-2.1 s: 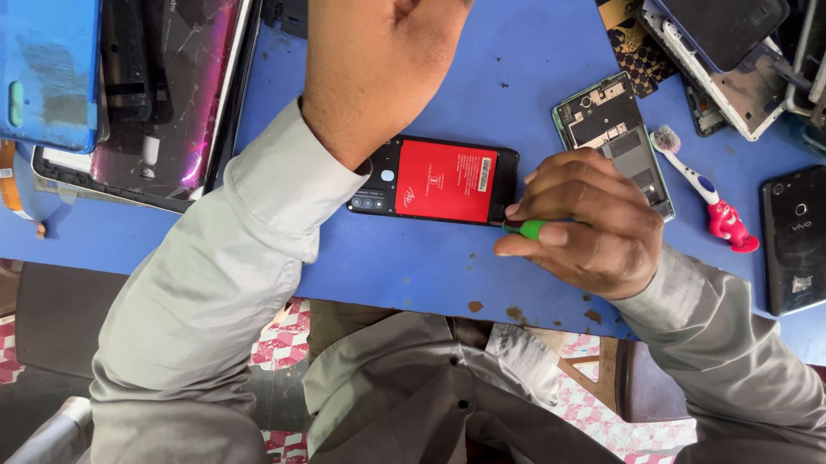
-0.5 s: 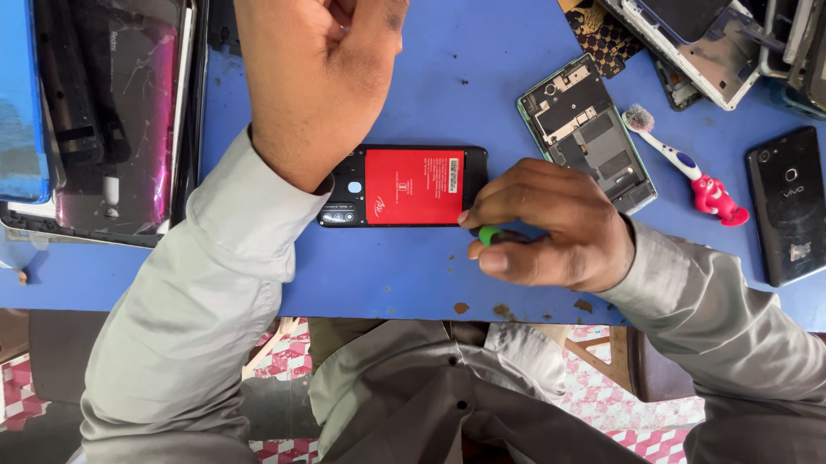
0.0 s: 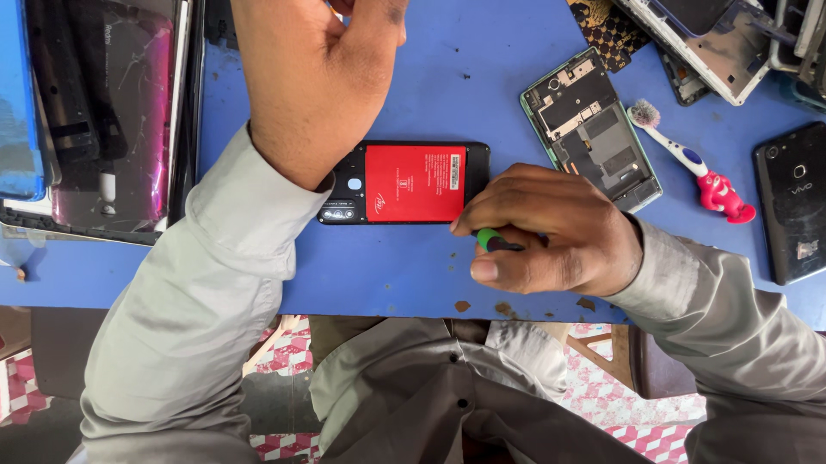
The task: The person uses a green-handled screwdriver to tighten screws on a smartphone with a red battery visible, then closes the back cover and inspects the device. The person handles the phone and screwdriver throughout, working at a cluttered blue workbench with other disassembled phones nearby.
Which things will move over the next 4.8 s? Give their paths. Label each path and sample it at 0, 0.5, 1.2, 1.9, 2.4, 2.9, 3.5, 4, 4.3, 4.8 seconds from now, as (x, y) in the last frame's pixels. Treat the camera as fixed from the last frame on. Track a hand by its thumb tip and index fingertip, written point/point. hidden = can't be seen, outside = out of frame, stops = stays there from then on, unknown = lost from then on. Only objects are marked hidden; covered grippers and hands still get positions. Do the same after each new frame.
green and black screwdriver: (490, 240) (491, 241) (459, 215) (626, 62) (637, 33) (719, 11) (681, 40) (656, 39) (640, 38) (585, 89)
left hand: outside/(395, 19) outside/(397, 10) (416, 11)/outside (419, 33)/(408, 29) (421, 23)/(408, 25) (466, 14)/(461, 14) (479, 18)/(483, 43) (468, 29)/(472, 45) (468, 47)/(462, 52) (428, 103)/(447, 105)
right hand: (485, 268)/(479, 268) (479, 279)/(476, 271) (466, 254)/(450, 241) (584, 83)/outside (602, 67)/outside (663, 22)/(668, 28) (642, 22)/(710, 12) (613, 23)/(613, 10) (595, 29)/(603, 21) (545, 118)/(544, 84)

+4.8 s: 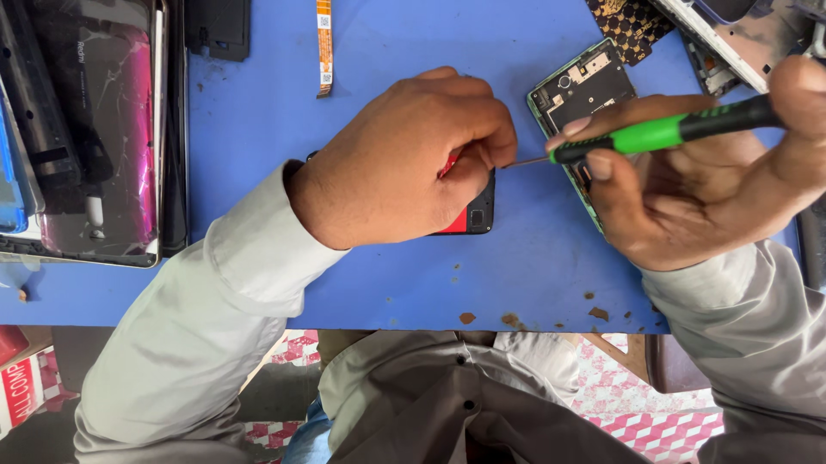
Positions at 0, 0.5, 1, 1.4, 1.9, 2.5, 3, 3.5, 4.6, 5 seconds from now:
green and black screwdriver: (648, 135) (573, 169) (539, 187) (503, 207) (458, 244) (447, 225) (494, 203) (573, 174) (740, 98) (813, 105)
left hand: (472, 157)/(493, 161) (461, 183)/(464, 188) (453, 195)/(458, 197) (447, 193)/(454, 196) (358, 44)/(360, 55) (403, 93)/(394, 97) (420, 99)/(407, 104) (434, 100)/(423, 108) (481, 97)/(477, 86) (516, 102)/(502, 64)
right hand: (598, 163)/(599, 128) (566, 182)/(620, 120) (545, 202)/(528, 172) (488, 210)/(532, 201) (456, 257)/(450, 235) (451, 235)/(435, 201) (514, 224)/(516, 189) (554, 181)/(642, 142) (659, 103)/outside (740, 95)/(766, 72)

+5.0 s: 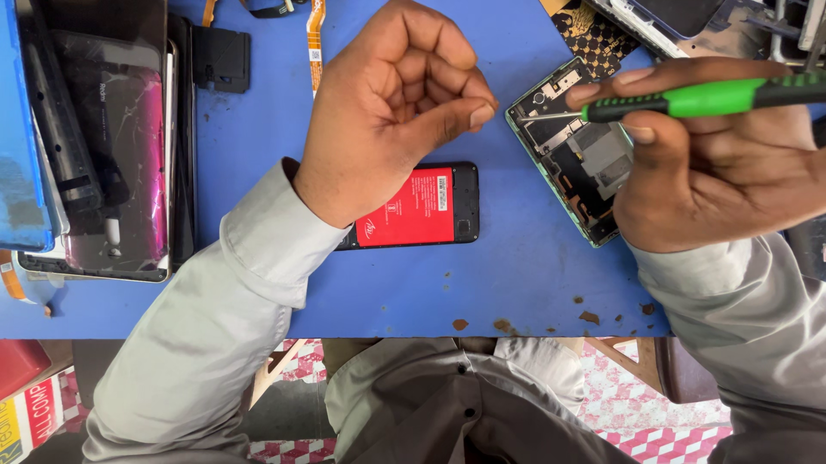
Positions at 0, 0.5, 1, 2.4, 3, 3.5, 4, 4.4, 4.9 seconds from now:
green and black screwdriver: (707, 99) (725, 115) (708, 103) (507, 175) (492, 181) (453, 192) (458, 194) stops
left hand: (474, 111)/(456, 79) (485, 112)/(465, 72) (489, 107)/(466, 65) (419, 173)/(433, 142) (404, 185)/(420, 158) (400, 188)/(416, 143) (399, 189)/(415, 148) (397, 190)/(415, 152) (392, 192)/(410, 154)
right hand: (648, 94)/(671, 75) (658, 103)/(680, 92) (642, 102)/(671, 135) (572, 148)/(501, 178) (537, 176)/(493, 184) (470, 207)/(470, 179) (472, 203)/(478, 192) (473, 205)/(473, 193) (460, 203)/(474, 188)

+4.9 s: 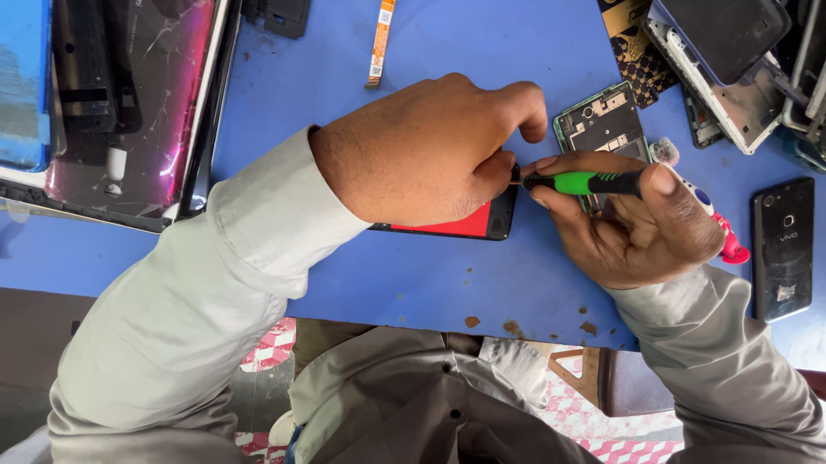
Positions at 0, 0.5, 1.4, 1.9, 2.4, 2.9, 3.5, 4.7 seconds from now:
green and black screwdriver: (577, 183) (575, 183) (570, 185) (538, 201) (509, 195) (543, 174) (543, 186) (505, 179)
left hand: (498, 167)/(526, 131) (493, 166)/(517, 130) (490, 154)/(508, 128) (507, 46)/(494, 40) (479, 35)/(460, 21) (491, 27)/(470, 6) (489, 84)/(474, 81) (465, 62)/(455, 61)
right hand: (550, 193)/(659, 168) (555, 195)/(655, 172) (542, 192)/(651, 170) (518, 215)/(591, 185) (489, 210)/(540, 168) (507, 211)/(607, 132) (504, 207)/(590, 149) (483, 208)/(549, 150)

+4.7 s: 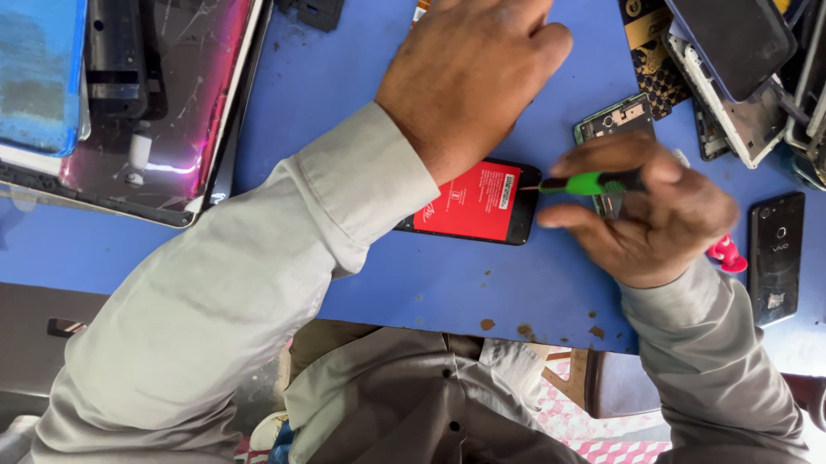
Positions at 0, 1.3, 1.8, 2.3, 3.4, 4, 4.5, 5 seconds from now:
green and black screwdriver: (587, 184) (590, 194) (602, 195) (616, 203) outside outside outside outside
right hand: (546, 213)/(663, 158) (565, 205)/(656, 179) (579, 205)/(660, 181) (589, 205)/(680, 160) (807, 103)/(786, 87) (786, 106)/(778, 88) (804, 101)/(802, 91) (796, 102)/(755, 115)

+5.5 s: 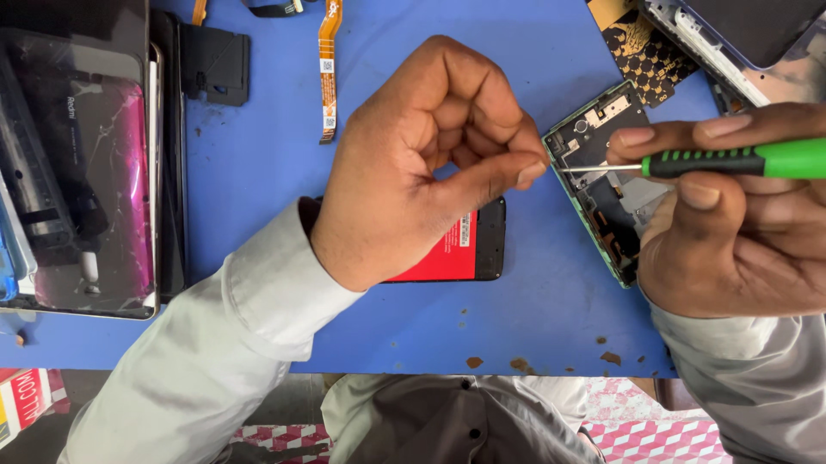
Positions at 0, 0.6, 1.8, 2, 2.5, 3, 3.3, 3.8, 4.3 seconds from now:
green and black screwdriver: (787, 160) (812, 196) (778, 201) (760, 204) (625, 224) (519, 283) (507, 293) (519, 281) (529, 279)
left hand: (527, 161)/(496, 116) (528, 154)/(504, 122) (532, 177)/(501, 138) (527, 185)/(496, 150) (475, 237)/(474, 211) (449, 287)/(455, 261) (444, 307)/(451, 282) (436, 314)/(447, 293) (438, 325)/(448, 295)
right hand: (712, 157)/(686, 176) (742, 193)/(708, 178) (708, 193)/(673, 184) (680, 191)/(662, 188) (553, 236)/(572, 228) (502, 288)/(560, 248) (492, 299)/(525, 254) (539, 308)/(553, 250) (548, 317)/(528, 269)

